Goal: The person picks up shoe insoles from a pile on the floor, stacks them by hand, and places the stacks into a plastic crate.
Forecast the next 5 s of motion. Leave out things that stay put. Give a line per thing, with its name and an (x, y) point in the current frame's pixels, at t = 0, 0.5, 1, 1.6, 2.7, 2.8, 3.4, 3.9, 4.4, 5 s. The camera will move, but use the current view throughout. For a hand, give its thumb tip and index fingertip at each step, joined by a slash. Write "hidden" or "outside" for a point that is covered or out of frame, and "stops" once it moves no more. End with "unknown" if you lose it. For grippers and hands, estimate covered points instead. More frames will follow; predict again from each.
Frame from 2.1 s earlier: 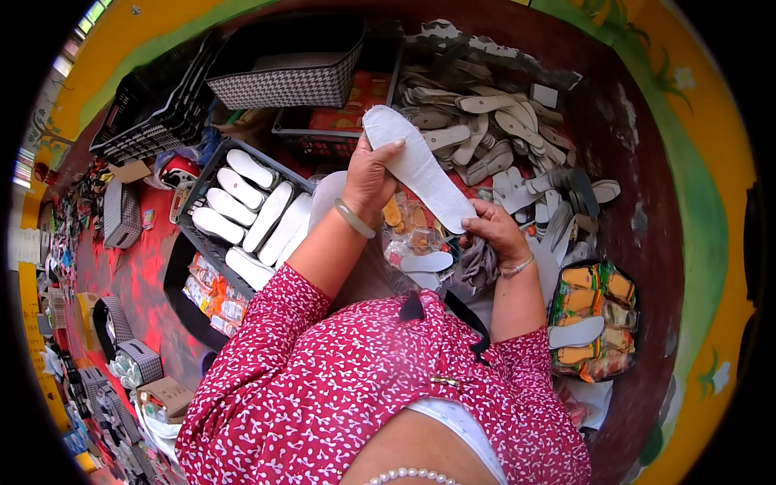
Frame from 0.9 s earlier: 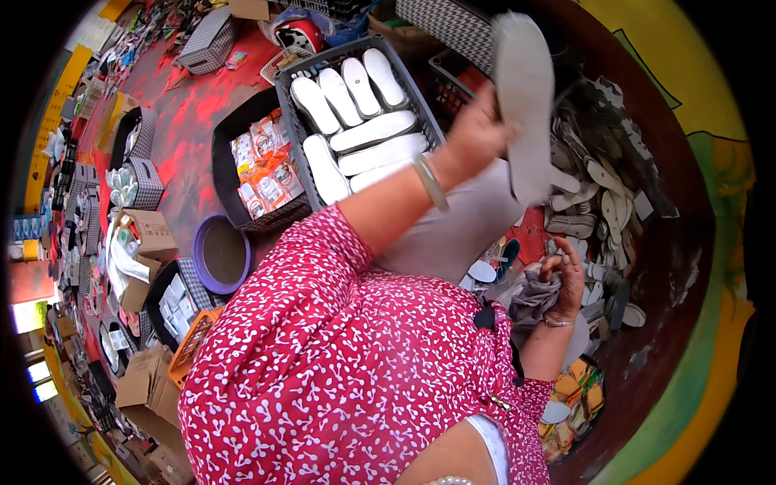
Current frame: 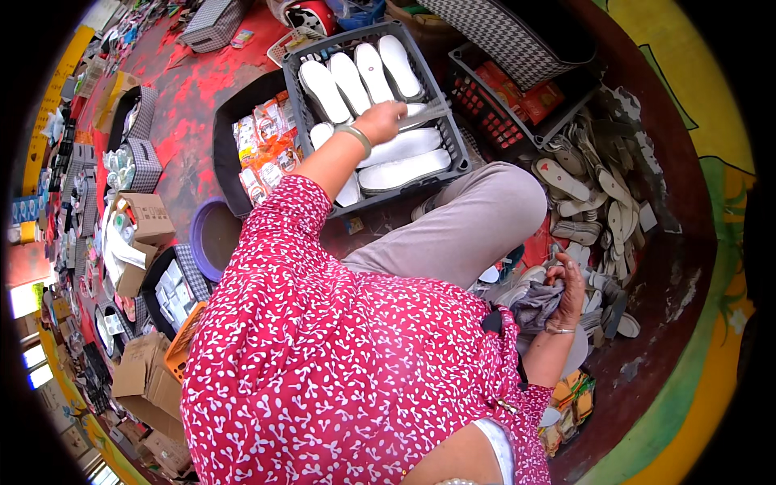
plain white insole stack: (403, 120) (401, 143) (403, 145) (402, 147) (410, 159) stops
left hand: (393, 122)/(401, 118) (400, 148)/(406, 145) (402, 152)/(406, 148) (403, 154)/(406, 151) (342, 124)/(343, 127) (344, 123)/(344, 127) (391, 137)/(390, 126) (393, 139)/(397, 127) (367, 137)/(374, 124) (541, 113)/(547, 113)

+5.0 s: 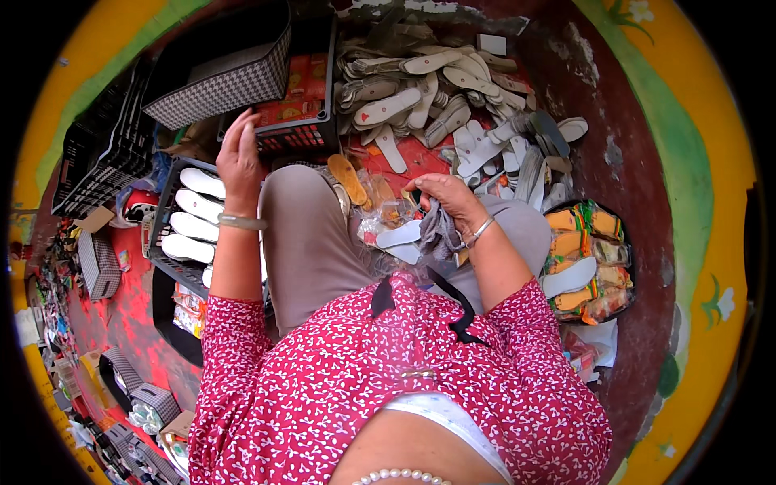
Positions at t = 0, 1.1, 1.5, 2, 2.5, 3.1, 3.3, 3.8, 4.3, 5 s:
white insole stack with red sticker: (388, 107) (388, 107) (388, 112) (390, 124) (405, 87) (368, 78) (389, 81) (375, 88) (424, 98) (475, 100)
gray cloth rag: (439, 228) (423, 143) (415, 139) (419, 160) (459, 141) (460, 180) (461, 180) (460, 175) (459, 170) (475, 153)
left hand: (247, 126)/(255, 116) (333, 101)/(353, 98) (354, 101)/(374, 102) (356, 100)/(375, 101) (367, 98)/(380, 103) (337, 75)/(358, 71) (361, 78)/(379, 76) (353, 75)/(368, 75) (412, 99)/(415, 106) (420, 118)/(422, 117)
right hand: (417, 182)/(407, 189) (416, 114)/(425, 113) (409, 111)/(423, 108) (419, 132)/(421, 132) (450, 108)/(449, 104) (433, 137)/(425, 121) (428, 131)/(430, 119) (433, 142)/(433, 139) (440, 114)/(433, 104) (484, 99)/(469, 100)

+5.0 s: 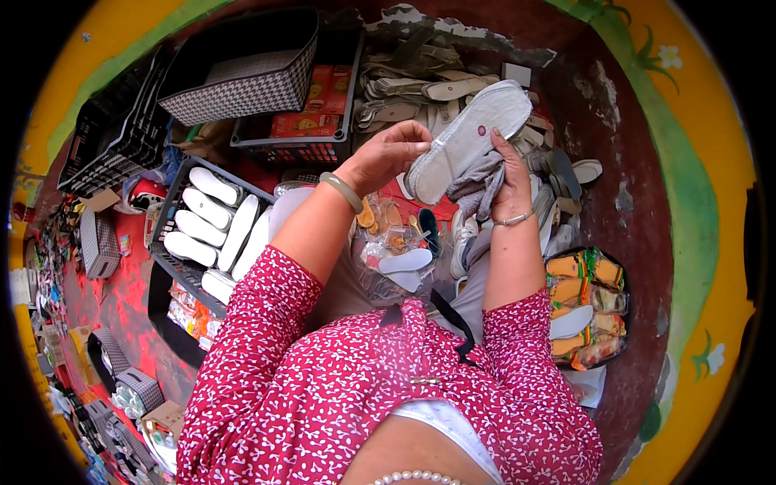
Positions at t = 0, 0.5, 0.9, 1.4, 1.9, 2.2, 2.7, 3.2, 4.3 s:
white insole stack with red sticker: (468, 141) (475, 144) (476, 135) (474, 138) (491, 133) (490, 137) (474, 123) (455, 120) (462, 126)
gray cloth rag: (478, 183) (483, 189) (482, 183) (478, 182) (488, 187) (487, 190) (480, 179) (454, 186) (477, 181)
left hand: (424, 145)/(428, 143) (425, 146)/(421, 151) (425, 164)/(440, 140) (432, 172)/(431, 160) (415, 146)/(439, 120) (418, 176)/(436, 148) (416, 127)/(418, 106) (398, 142)/(397, 108) (394, 135)/(408, 124)
right hand: (493, 130)/(479, 129) (500, 133)/(488, 129) (503, 133)/(492, 129) (499, 135)/(490, 131) (527, 136)/(504, 126) (532, 142)/(495, 128) (518, 133)/(495, 125) (482, 135)/(481, 124) (511, 135)/(500, 129)

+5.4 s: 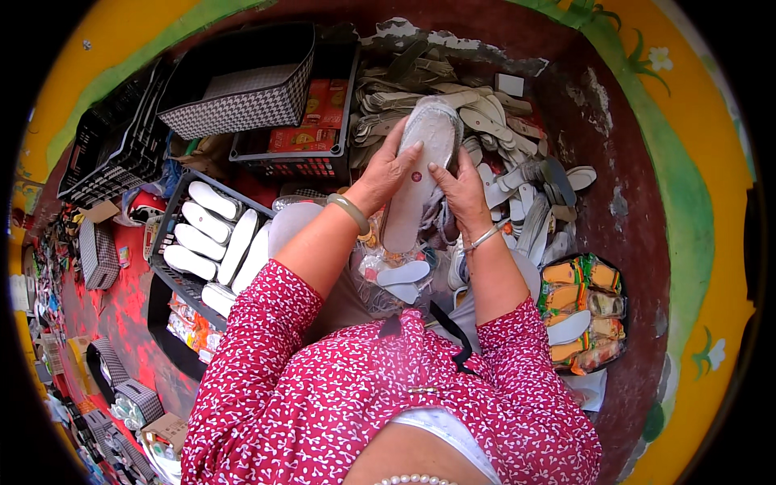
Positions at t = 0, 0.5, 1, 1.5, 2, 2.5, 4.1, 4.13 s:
white insole stack with red sticker: (418, 173) (416, 180) (420, 183) (421, 194) (424, 192) (428, 195) (417, 187) (417, 188)
gray cloth rag: (441, 218) (455, 212) (465, 203) (473, 213) (465, 207) (462, 206) (453, 214) (453, 214)
left hand: (421, 145)/(413, 118) (422, 152)/(415, 129) (430, 181)/(430, 153) (434, 178)/(435, 157) (425, 156)/(437, 150) (429, 159)/(439, 155) (413, 144)/(431, 151) (413, 143)/(430, 150)
right hand: (431, 164)/(441, 142) (443, 160)/(456, 140) (459, 165)/(471, 139) (454, 168)/(462, 152) (462, 158)/(464, 143) (461, 155)/(464, 144) (455, 155)/(436, 157) (456, 155)/(437, 155)

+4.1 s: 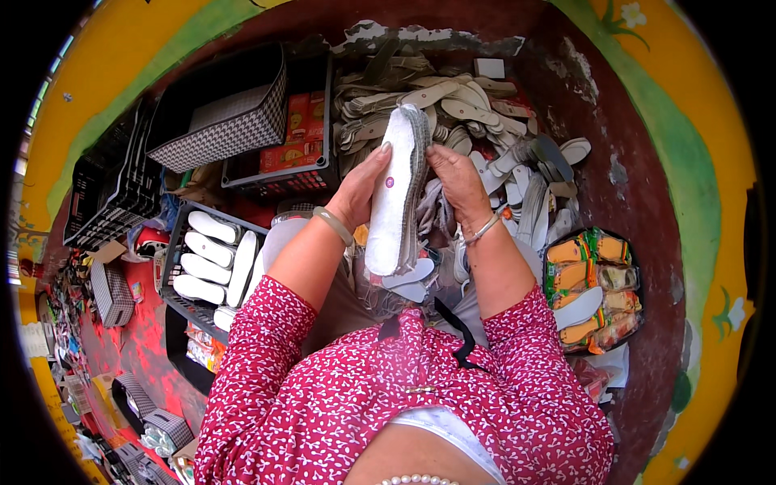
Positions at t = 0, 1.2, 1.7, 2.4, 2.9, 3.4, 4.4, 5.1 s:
white insole stack with red sticker: (396, 188) (406, 193) (414, 195) (411, 196) (406, 193) (403, 185) (356, 180) (305, 247)
gray cloth rag: (435, 209) (447, 195) (457, 207) (463, 202) (451, 208) (445, 218) (453, 230) (389, 291)
left hand: (386, 145)/(406, 148) (417, 174)/(407, 153) (423, 184)/(414, 159) (417, 187)/(417, 158) (414, 173)/(403, 145) (408, 163)/(398, 138) (274, 210)/(271, 158) (232, 254)/(236, 239)
right hand: (428, 149)/(412, 153) (439, 153)/(445, 138) (447, 144)/(453, 137) (457, 141)/(439, 139) (438, 146)/(439, 134) (413, 163)/(414, 146) (442, 186)/(432, 167) (366, 256)/(364, 226)

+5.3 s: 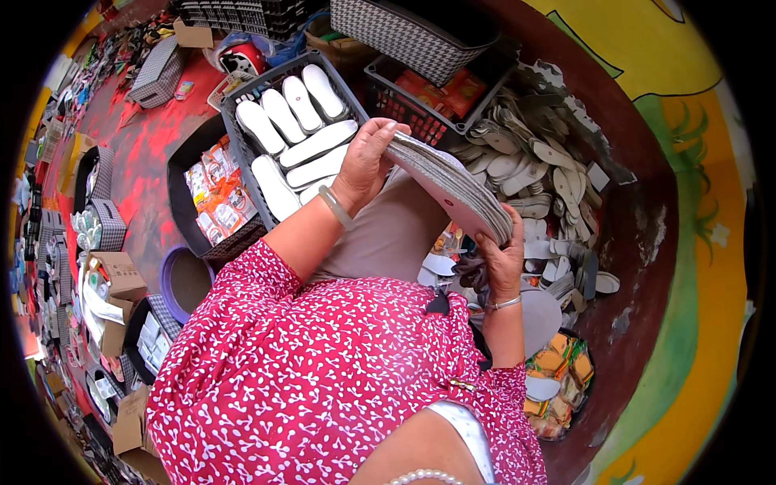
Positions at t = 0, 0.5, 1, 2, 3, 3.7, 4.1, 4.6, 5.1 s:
white insole stack with red sticker: (450, 186) (446, 182) (438, 186) (437, 193) (562, 195) (545, 200) (552, 197) (533, 191) (522, 178)
gray cloth rag: (473, 272) (468, 265) (471, 262) (473, 262) (580, 274) (542, 239) (552, 239) (536, 240) (513, 250)
left hand: (384, 125)/(398, 122) (382, 122)/(401, 127) (376, 121)/(396, 130) (377, 125)/(392, 145) (575, 178)/(577, 169) (553, 192)/(556, 171) (560, 187)/(562, 171) (548, 169)/(546, 169) (535, 153)/(534, 156)
right hand: (477, 233)/(499, 205) (471, 230)/(492, 204) (468, 237)/(487, 211) (468, 233)/(480, 210) (609, 222)/(613, 209) (562, 196)/(579, 193) (574, 202)/(576, 190) (556, 196)/(544, 191) (519, 201)/(520, 205)

